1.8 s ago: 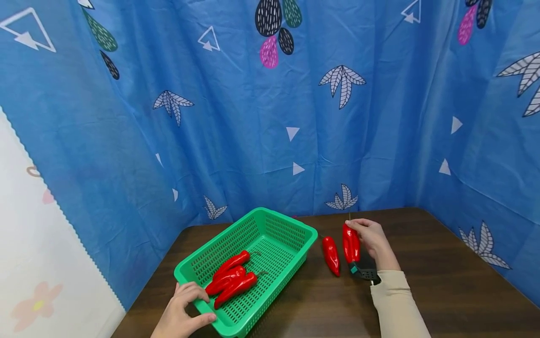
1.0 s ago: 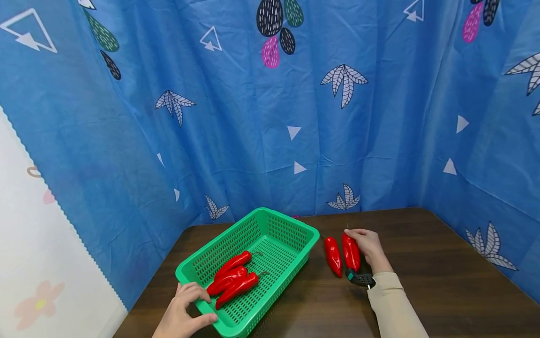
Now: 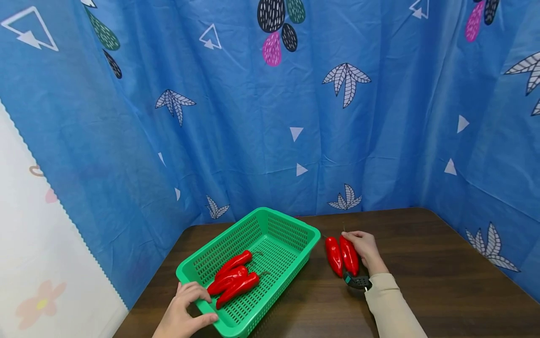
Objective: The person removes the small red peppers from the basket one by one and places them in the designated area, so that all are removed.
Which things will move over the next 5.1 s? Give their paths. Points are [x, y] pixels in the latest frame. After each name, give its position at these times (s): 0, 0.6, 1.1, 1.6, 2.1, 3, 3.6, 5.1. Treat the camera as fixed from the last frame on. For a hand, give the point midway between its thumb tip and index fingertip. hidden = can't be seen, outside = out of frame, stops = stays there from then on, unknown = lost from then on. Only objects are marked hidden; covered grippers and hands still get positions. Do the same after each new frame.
right hand: [347, 236] [347, 239] [347, 238] [346, 230] [324, 210] [260, 216] [244, 240] [249, 278]

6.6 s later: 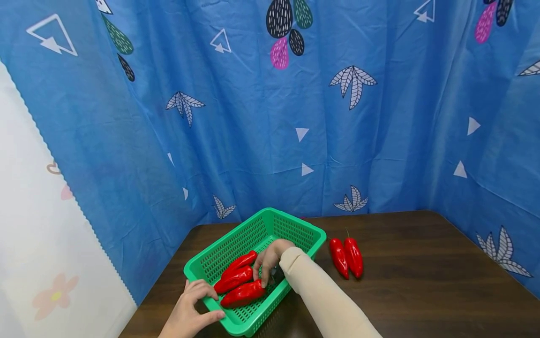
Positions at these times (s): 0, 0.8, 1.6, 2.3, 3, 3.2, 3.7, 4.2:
red pepper: [244, 294] [243, 301] [240, 303] [239, 302] [233, 292] [231, 286] [230, 279] [232, 273]
right hand: [259, 289] [254, 294] [248, 302] [244, 302] [239, 292] [238, 286] [235, 276] [239, 268]

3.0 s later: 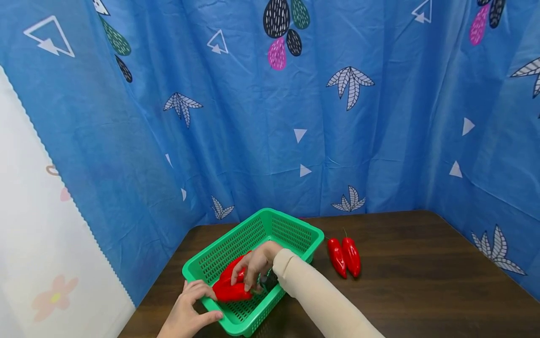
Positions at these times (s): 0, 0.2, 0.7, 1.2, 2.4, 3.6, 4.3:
red pepper: [232, 293] [230, 287] [229, 280] [231, 274] [248, 262] [278, 242] [297, 242]
right hand: [238, 292] [237, 287] [234, 277] [237, 269] [258, 252] [287, 232] [307, 227]

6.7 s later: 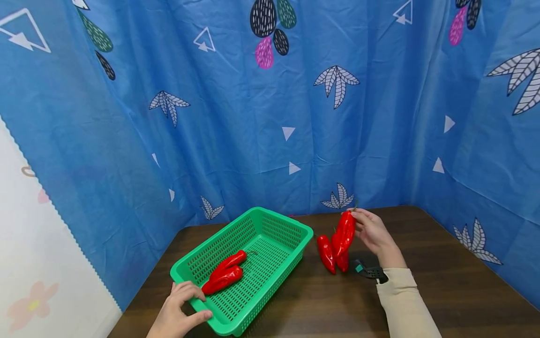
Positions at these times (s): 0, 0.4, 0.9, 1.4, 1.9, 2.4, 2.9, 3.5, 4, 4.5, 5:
red pepper: [344, 234] [352, 235] [354, 238] [355, 243] [355, 245] [355, 247] [355, 249] stops
right hand: [350, 213] [356, 215] [357, 218] [356, 221] [357, 224] [356, 227] [355, 230] [354, 233] stops

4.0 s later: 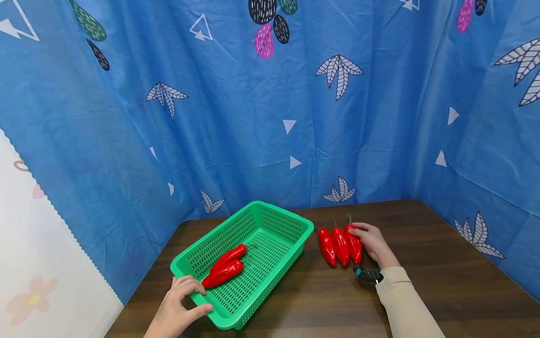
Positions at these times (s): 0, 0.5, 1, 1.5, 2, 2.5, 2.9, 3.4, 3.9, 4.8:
right hand: [352, 229] [352, 230] [353, 230] [355, 222] [339, 204] [310, 192] [285, 196] [259, 209] [247, 225] [229, 248]

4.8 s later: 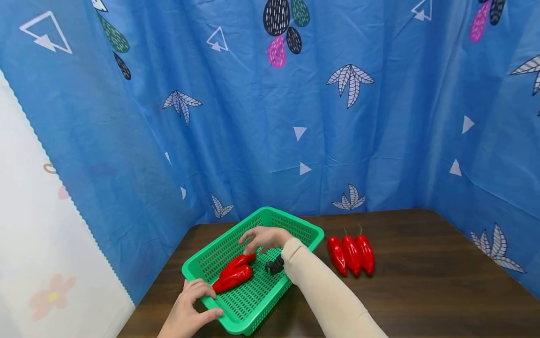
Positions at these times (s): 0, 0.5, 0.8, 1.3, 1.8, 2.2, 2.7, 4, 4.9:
right hand: [240, 252] [241, 260] [243, 267] [245, 277] [243, 278] [239, 277] [237, 281] [239, 279] [231, 272]

